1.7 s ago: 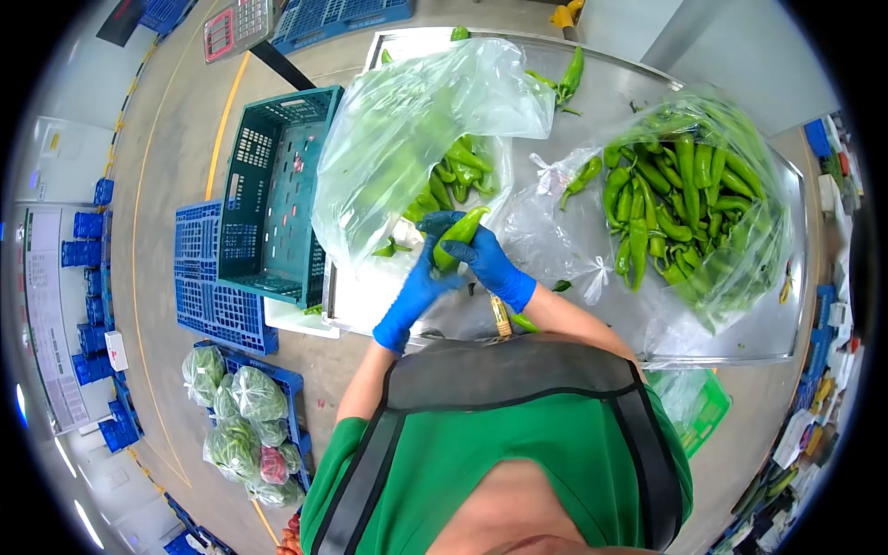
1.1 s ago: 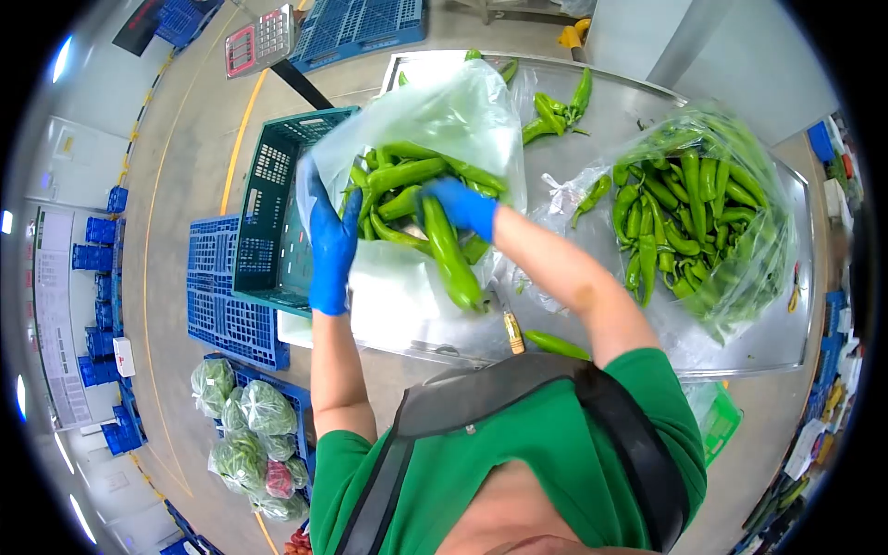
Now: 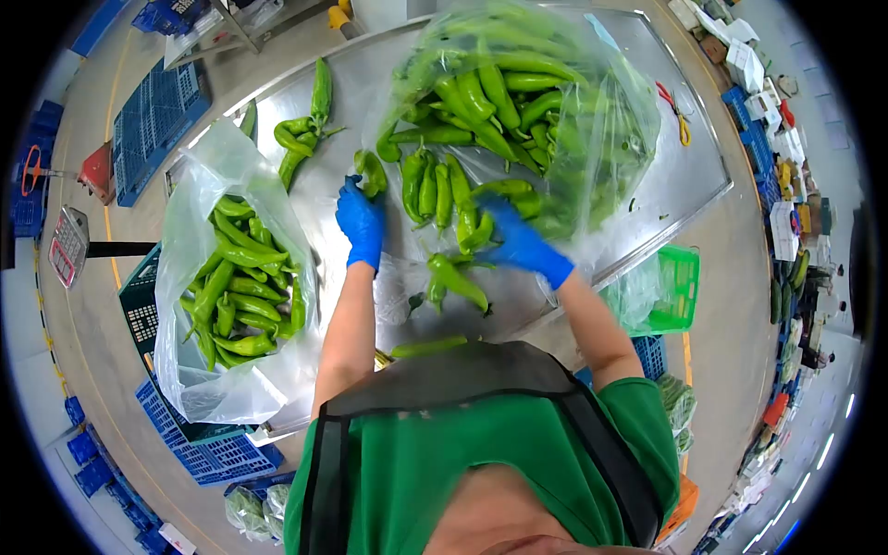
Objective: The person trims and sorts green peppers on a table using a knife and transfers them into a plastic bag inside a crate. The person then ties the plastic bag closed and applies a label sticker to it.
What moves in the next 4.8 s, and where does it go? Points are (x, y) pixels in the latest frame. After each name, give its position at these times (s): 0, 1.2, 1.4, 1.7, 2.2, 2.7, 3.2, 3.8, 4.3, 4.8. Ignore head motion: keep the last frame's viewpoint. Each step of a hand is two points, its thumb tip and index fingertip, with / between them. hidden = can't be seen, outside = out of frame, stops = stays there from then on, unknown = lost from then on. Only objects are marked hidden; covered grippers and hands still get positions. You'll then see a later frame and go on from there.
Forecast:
bunch of green peppers: hidden (490, 270) (494, 268) (512, 262) (520, 262) (464, 242) (222, 297) hidden hidden hidden
bunch of green peppers: hidden hidden hidden hidden hidden hidden hidden hidden (428, 208) (448, 220)
left hand: (376, 194)/(357, 181) (447, 296)/(400, 274) (468, 287)/(414, 246) (432, 304)/(379, 265) (507, 284)/(479, 232) (461, 298)/(424, 235) (207, 324)/(195, 318) (209, 340)/(195, 331) (274, 345)/(257, 330) (385, 254)/(375, 244)
right hand: (484, 258)/(491, 189) (523, 247)/(518, 208) (513, 306)/(495, 260) (553, 254)/(565, 224) (515, 297)/(544, 256) (459, 303)/(484, 234) (184, 274)/(178, 252) (227, 181)/(219, 157) (450, 208)/(410, 195) (514, 224)/(495, 201)

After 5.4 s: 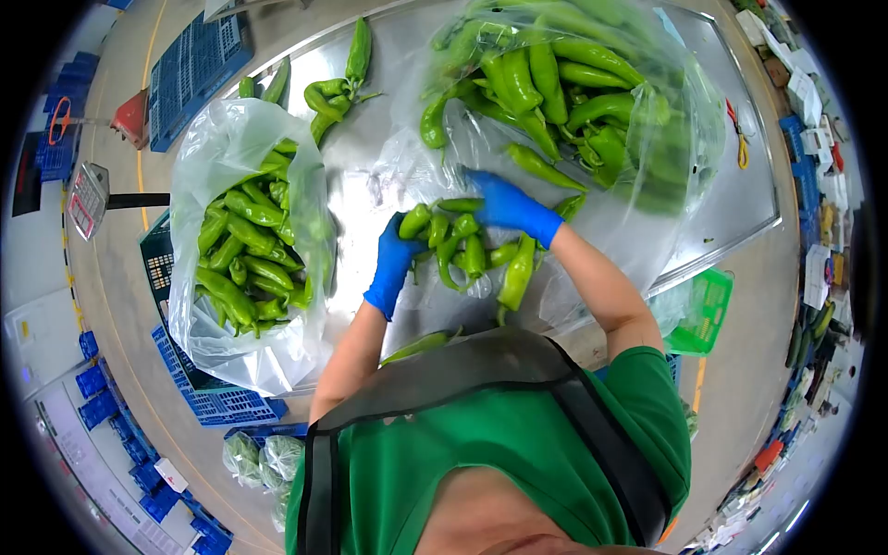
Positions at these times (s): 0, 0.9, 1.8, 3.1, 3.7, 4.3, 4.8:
bunch of green peppers: (465, 243) (490, 247) (314, 322) hidden hidden hidden hidden
bunch of green peppers: hidden hidden hidden hidden (500, 183) (501, 194) (475, 215)
left hand: (424, 239)/(414, 214) (427, 243)/(419, 217) (307, 343)/(300, 322) (431, 171)/(421, 158) (436, 270)/(414, 220) (427, 207)/(429, 196) (418, 199)/(440, 188)
right hand: (465, 195)/(462, 164) (576, 248)/(588, 228) (339, 331)/(316, 277) (529, 80)/(560, 40) (523, 213)/(545, 142) (527, 220)/(541, 144) (573, 133)/(600, 107)

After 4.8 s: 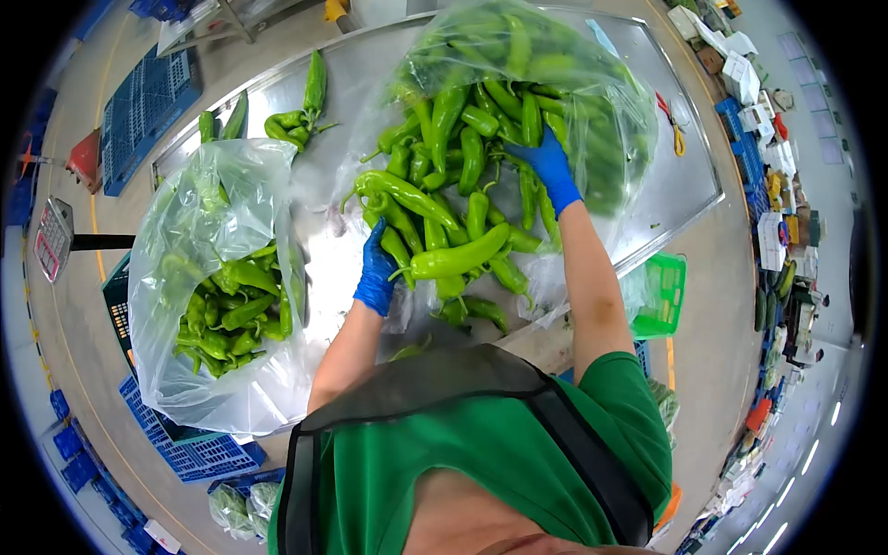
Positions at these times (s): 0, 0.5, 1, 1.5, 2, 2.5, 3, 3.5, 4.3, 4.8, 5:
translucent plastic bag of green peppers: (219, 289) (219, 289) (219, 289) (217, 294) (214, 264) stops
bunch of green peppers: (437, 229) (447, 223) (414, 260) (188, 288) hidden hidden hidden hidden hidden hidden hidden
green pepper: hidden hidden hidden hidden (461, 327) (497, 265) (387, 389) (310, 468) hidden hidden hidden
pair of long green peppers: hidden hidden hidden (401, 336) (401, 336) (401, 336) (401, 336) (401, 336) (405, 324) (380, 336) (320, 341)
handful of green peppers: hidden hidden hidden hidden hidden hidden hidden hidden (521, 229) (519, 257) (520, 244)
left hand: (382, 219)/(401, 208) (442, 212)/(448, 197) (311, 294)/(312, 254) (168, 328)/(160, 317) (172, 354)/(164, 329) (444, 313)/(428, 278) (374, 366)/(374, 328) (283, 484)/(285, 462) (403, 361)/(407, 337) (374, 367)/(377, 325) (302, 358)/(311, 315)
right hand: (520, 144)/(542, 118) (474, 233)/(480, 180) (491, 259)/(485, 212) (207, 282)/(165, 249) (270, 108)/(235, 91) (498, 289)/(504, 257) (417, 350)/(405, 314) (458, 347)/(440, 332) (521, 255)/(533, 212) (526, 282)/(529, 249) (504, 286)/(507, 244)

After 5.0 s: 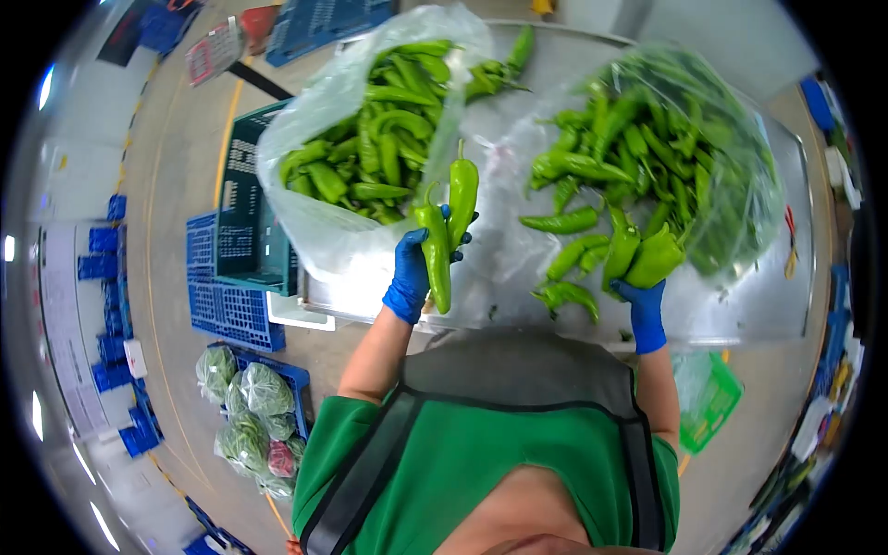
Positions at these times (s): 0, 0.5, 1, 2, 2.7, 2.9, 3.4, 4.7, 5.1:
pair of long green peppers: (447, 229) (370, 185) hidden hidden hidden hidden hidden hidden hidden
handful of green peppers: (641, 254) (344, 92) hidden hidden hidden hidden hidden hidden hidden
curved green pepper: hidden hidden hidden (651, 173) (330, 349) (253, 346) hidden hidden hidden
pair of long green peppers: hidden hidden (567, 232) (542, 143) (407, 333) (381, 356) (450, 262) (542, 183) (554, 191)
long green pepper: hidden hidden hidden hidden hidden hidden hidden (576, 243) (555, 272)
left hand: (424, 232)/(450, 207) (246, 116)/(252, 111) (497, 250)/(501, 220) (541, 143)/(555, 130) (405, 327)/(416, 307) (389, 365)/(394, 339) (444, 282)/(473, 254) (539, 170)/(550, 177) (566, 188)/(574, 180)
right hand: (612, 282)/(630, 250) (322, 84)/(336, 72) (584, 267)/(609, 209) (651, 180)/(647, 172) (332, 349)/(339, 353) (264, 353)/(269, 351) (614, 189)/(630, 182) (619, 215)/(621, 192) (581, 211)/(606, 185)

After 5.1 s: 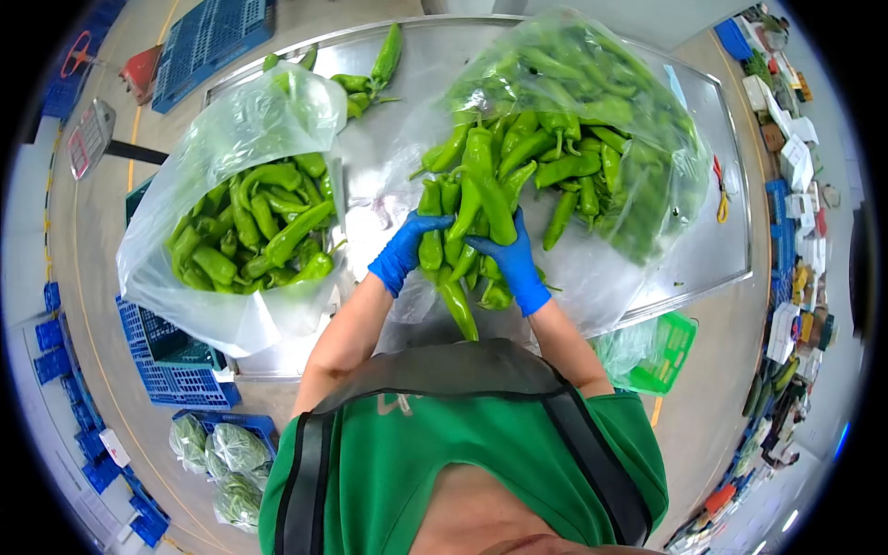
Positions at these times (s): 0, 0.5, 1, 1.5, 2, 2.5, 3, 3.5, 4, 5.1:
translucent plastic bag of green peppers: (239, 215) (239, 215) (234, 210) (246, 209) (246, 209) (246, 209) (246, 209) (233, 228) (198, 264) (219, 234)
pair of long green peppers: (437, 225) (280, 319) hidden hidden hidden hidden hidden hidden hidden hidden
bunch of green peppers: (479, 208) (272, 258) (224, 269) hidden hidden hidden hidden hidden hidden hidden
long green pepper: (458, 305) (376, 343) (376, 343) (376, 343) (418, 256) (359, 266) (198, 276) hidden hidden hidden
handful of green peppers: hidden (476, 339) (479, 298) (481, 268) (508, 292) (489, 318) (499, 288) (204, 277) (190, 328) hidden
left hand: (449, 219)/(459, 202) (255, 297)/(258, 270) (198, 304)/(180, 292) (256, 385)/(260, 378) (367, 309)/(365, 292) (368, 286)/(352, 250) (248, 356)/(213, 356) (203, 312)/(192, 300) (181, 393)/(163, 354) (249, 409)/(263, 408)
right hand: (472, 238)/(497, 199) (294, 266)/(269, 224) (203, 145)/(188, 117) (458, 322)/(448, 313) (433, 263)/(429, 236) (506, 330)/(507, 283) (510, 301)/(501, 245) (248, 273)/(210, 240) (217, 306)/(195, 290) (393, 263)/(408, 232)

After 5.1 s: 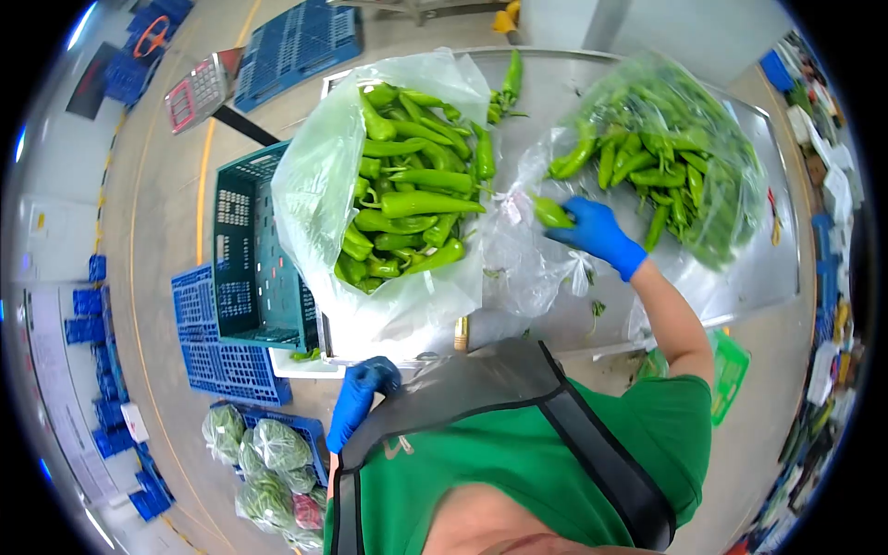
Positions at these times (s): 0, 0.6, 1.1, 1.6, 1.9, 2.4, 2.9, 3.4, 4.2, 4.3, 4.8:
translucent plastic bag of green peppers: (388, 187) (370, 188) (224, 266) (190, 276) (178, 279) (181, 278) (200, 272) (232, 257) (298, 226) (315, 219) (477, 166)
large clear bag of green peppers: (666, 155) (666, 155) (666, 155) (666, 155) (666, 155) (666, 155) (666, 155) (666, 155) (679, 170) (682, 178) (667, 182)
left hand: (382, 369)/(394, 372) (358, 297)/(369, 286) (50, 323)/(51, 315) unknown
right hand: (550, 238)/(560, 215) (428, 32)/(426, 28) unknown

